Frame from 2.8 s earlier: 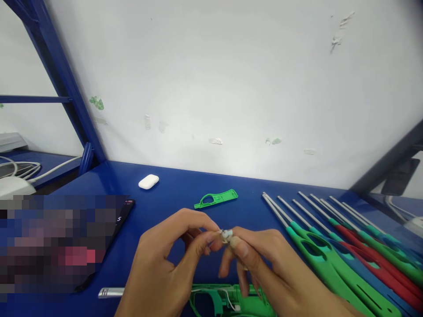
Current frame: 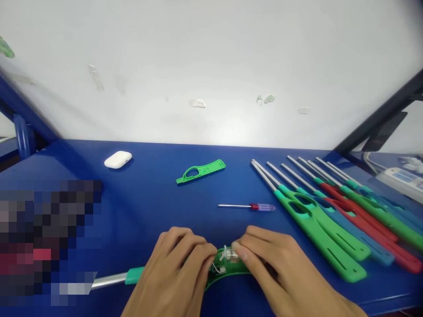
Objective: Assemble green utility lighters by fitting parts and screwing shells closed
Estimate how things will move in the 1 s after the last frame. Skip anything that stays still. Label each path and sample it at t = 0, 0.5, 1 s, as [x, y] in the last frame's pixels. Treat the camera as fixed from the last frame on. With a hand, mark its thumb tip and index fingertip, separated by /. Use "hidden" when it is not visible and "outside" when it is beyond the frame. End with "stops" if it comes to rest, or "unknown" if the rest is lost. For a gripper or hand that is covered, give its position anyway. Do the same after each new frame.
left hand: [206, 255]/[218, 258] [201, 265]/[218, 257] [196, 270]/[214, 255]
right hand: [241, 243]/[230, 258] [240, 257]/[226, 251] [239, 263]/[225, 250]

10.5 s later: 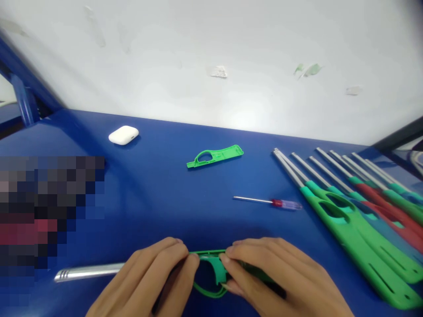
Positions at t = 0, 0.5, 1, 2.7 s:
green lighter body with metal nozzle: [208, 265] [207, 266] [203, 268] [199, 273]
green lighter shell cover: [217, 156] [217, 156] [217, 156] [238, 272]
right hand: [233, 274]/[222, 267] [236, 271]/[226, 265] [260, 205]/[243, 189] [260, 284]/[234, 251]

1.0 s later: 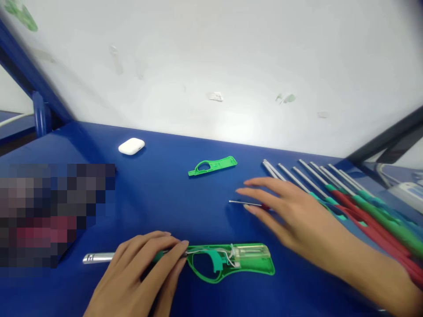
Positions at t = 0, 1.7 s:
green lighter shell cover: [214, 166] [233, 260]
right hand: [251, 207]/[238, 194] [251, 268]/[230, 244]

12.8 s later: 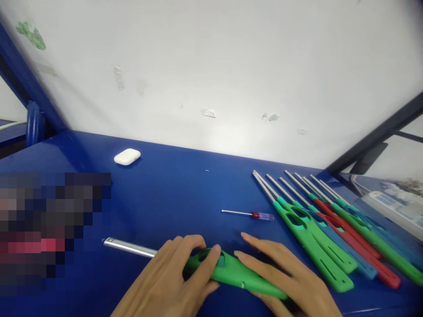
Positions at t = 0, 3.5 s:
tiny metal screw: [207, 171] [263, 257]
right hand: [256, 284]/[239, 257] [281, 284]/[264, 267]

